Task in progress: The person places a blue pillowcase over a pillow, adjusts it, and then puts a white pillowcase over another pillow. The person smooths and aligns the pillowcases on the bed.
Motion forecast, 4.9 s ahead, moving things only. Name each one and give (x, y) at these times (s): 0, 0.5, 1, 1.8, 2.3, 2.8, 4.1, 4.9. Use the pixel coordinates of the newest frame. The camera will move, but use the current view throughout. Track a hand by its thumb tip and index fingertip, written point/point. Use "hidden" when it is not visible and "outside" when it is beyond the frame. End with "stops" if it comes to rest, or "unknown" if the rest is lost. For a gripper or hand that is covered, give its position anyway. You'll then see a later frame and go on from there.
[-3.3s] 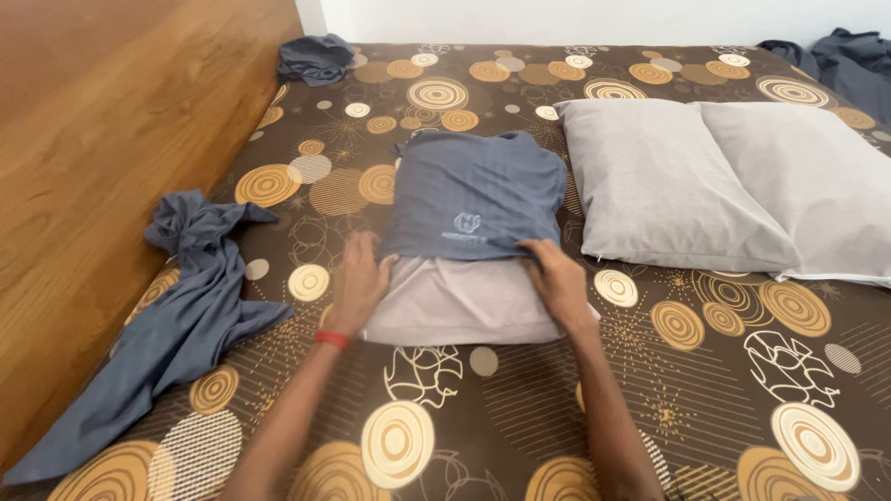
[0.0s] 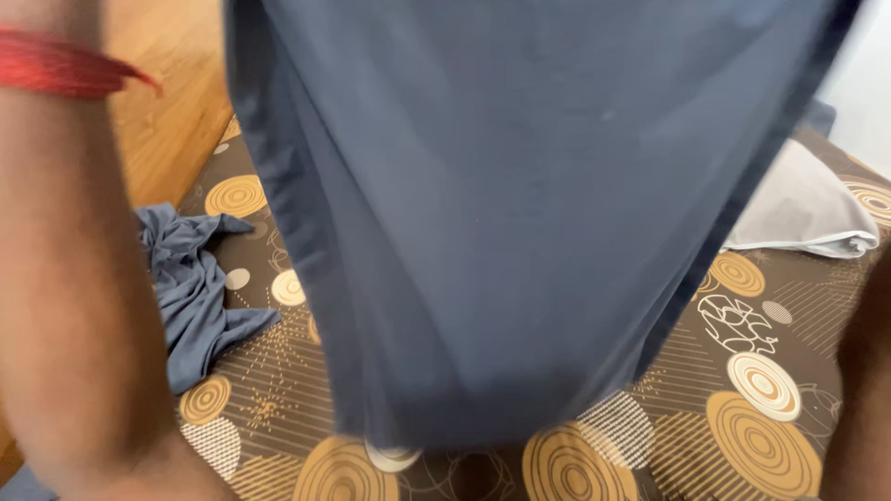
pillow in blue pillowcase: (522, 209) (430, 91) (428, 192) (427, 195) (427, 197) (427, 210) stops

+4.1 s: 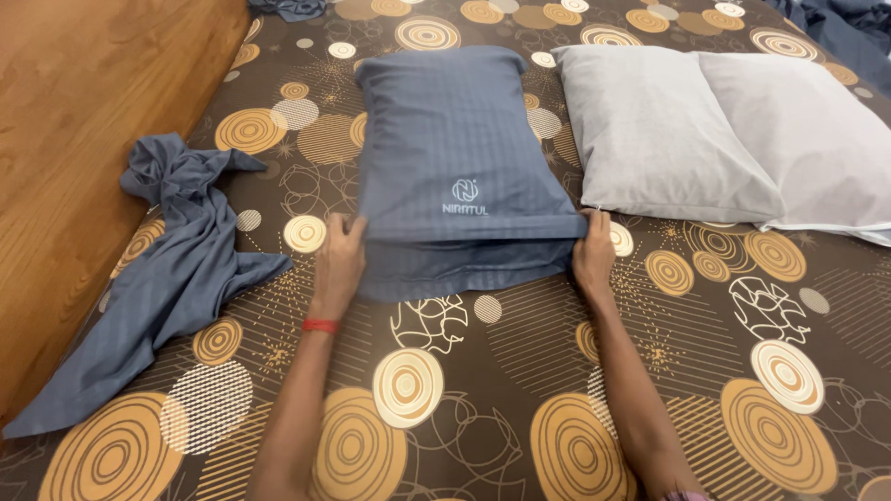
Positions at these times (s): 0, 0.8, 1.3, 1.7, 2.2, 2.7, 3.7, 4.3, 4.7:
pillow in blue pillowcase: (457, 164) (454, 163) (451, 171) (451, 170) (460, 183) (465, 190) (463, 222) (462, 218) (467, 197)
left hand: (354, 238)/(362, 222) (359, 266)/(375, 258) (391, 250)/(371, 216) (381, 251)/(369, 218) (367, 262)/(365, 241) (405, 269)/(390, 225) (370, 372)/(387, 319) (381, 246)/(346, 256) (464, 132)/(458, 105)
right hand: (587, 239)/(585, 213) (571, 253)/(560, 245) (546, 224)/(557, 202) (539, 236)/(548, 208) (583, 213)/(574, 212) (529, 198)/(545, 183) (561, 286)/(557, 258) (564, 280)/(573, 297) (471, 169)/(481, 141)

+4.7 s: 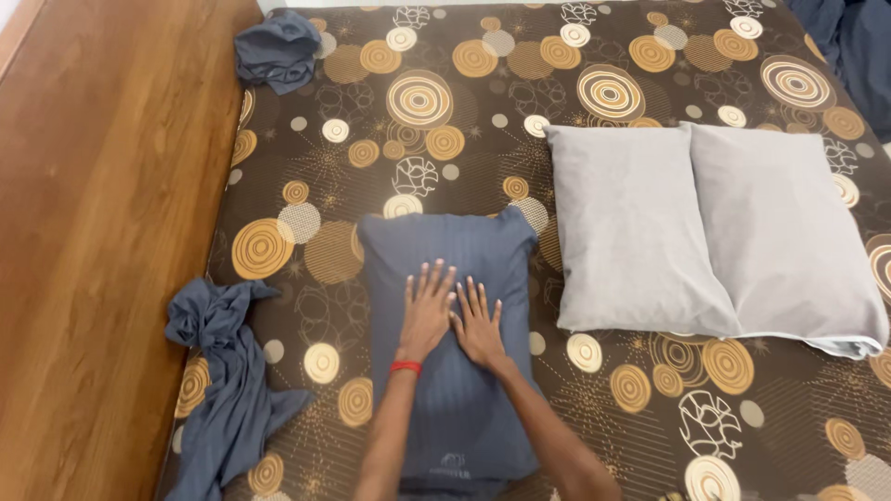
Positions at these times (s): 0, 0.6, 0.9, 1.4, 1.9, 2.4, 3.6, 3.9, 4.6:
pillow in blue pillowcase: (451, 348) (437, 330) (441, 323) (438, 322) (439, 322) (453, 308) (543, 203) (575, 272) outside
left hand: (449, 297)/(445, 269) (452, 281)/(456, 255) (418, 243)/(408, 221) (399, 247)/(380, 231) (383, 238)/(373, 245) (382, 205)/(366, 198) outside outside outside
right hand: (456, 313)/(465, 283) (443, 316)/(454, 290) (445, 314)/(456, 288) (443, 314)/(454, 290) (495, 271)/(520, 267) (531, 219)/(530, 227) outside outside outside

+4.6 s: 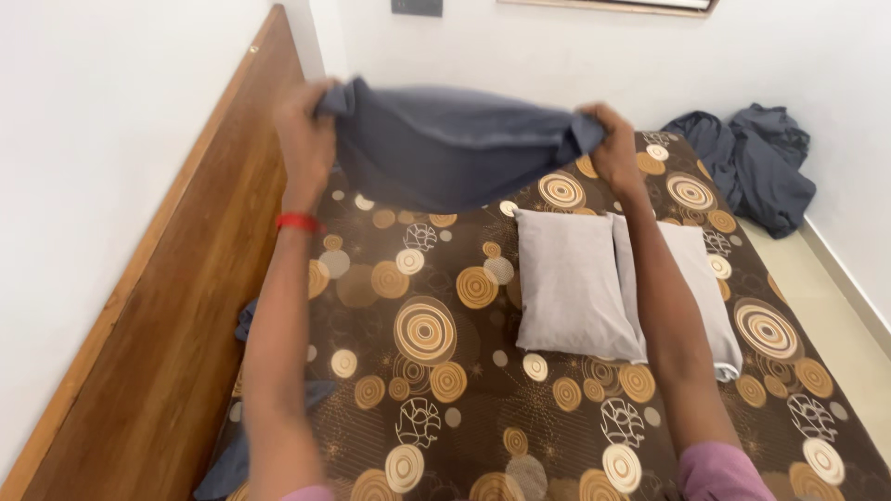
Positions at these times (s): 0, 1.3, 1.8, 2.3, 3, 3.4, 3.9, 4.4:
pillow in blue pillowcase: (457, 146) (427, 233) (425, 270) stops
left hand: (327, 112)/(336, 86) (354, 296)/(352, 295) (360, 463)/(351, 463) (450, 339)/(442, 313) (471, 322)/(469, 294) (415, 346)/(412, 339) (407, 340)/(400, 315) (412, 324)/(418, 281)
right hand: (577, 133)/(574, 117) (526, 288)/(506, 277) (499, 418)/(505, 421) (464, 315)/(454, 306) (467, 313)/(459, 307) (460, 361)/(446, 366) (467, 348)/(463, 334) (439, 296)/(441, 279)

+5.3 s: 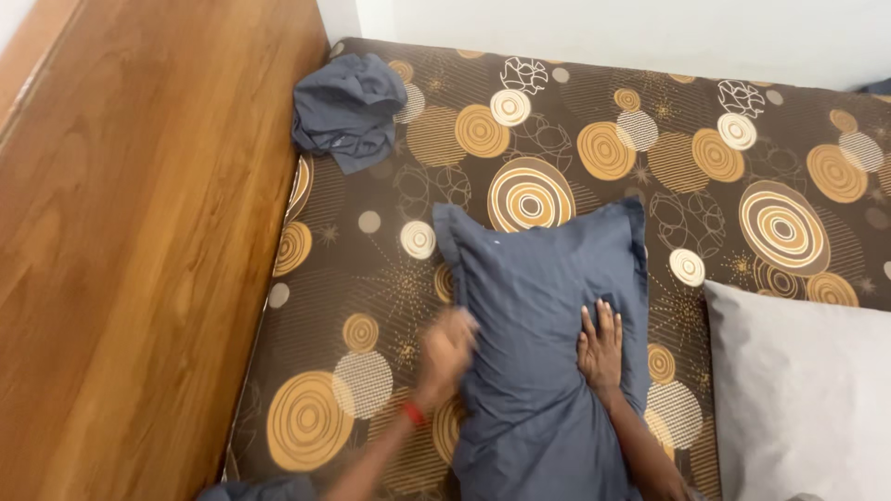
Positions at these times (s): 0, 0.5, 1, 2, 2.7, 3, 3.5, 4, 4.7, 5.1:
empty blue pillowcase: (347, 110) (347, 110) (347, 110) (339, 119) (411, 301) (402, 369) outside outside outside outside
left hand: (463, 328)/(471, 333) (378, 228)/(365, 162) (369, 227)/(357, 174) (369, 209)/(367, 201) (449, 447)/(445, 421) outside unknown
right hand: (583, 332)/(585, 307) (602, 339)/(609, 314) (610, 337)/(613, 312) (598, 326)/(602, 300) (586, 442)/(596, 407) outside outside unknown

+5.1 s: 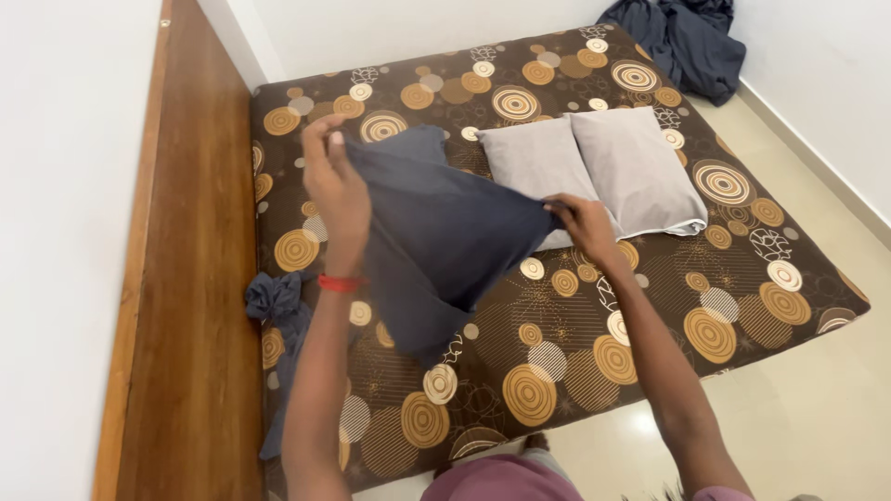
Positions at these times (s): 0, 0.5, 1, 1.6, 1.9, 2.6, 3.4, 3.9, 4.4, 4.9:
empty blue pillowcase: (439, 250) (542, 222) (575, 195) (580, 192) (540, 242) (544, 123) (559, 126) (551, 214) (541, 172) (551, 175)
left hand: (335, 135)/(339, 119) (427, 116)/(427, 104) (507, 173)/(478, 133) (520, 133)/(510, 141) (591, 86)/(584, 88) (543, 237)/(539, 235) (528, 216)/(524, 216) (560, 145)/(553, 141) (544, 87)/(518, 71) (507, 127)/(492, 119)
right hand: (549, 208)/(545, 202) (679, 123)/(670, 115) (684, 108)/(681, 107) (658, 76)/(656, 66) (569, 155)/(560, 149) (629, 35)/(608, 29) outside (610, 126)/(586, 132) (592, 156)/(589, 147) (591, 125)/(588, 137)

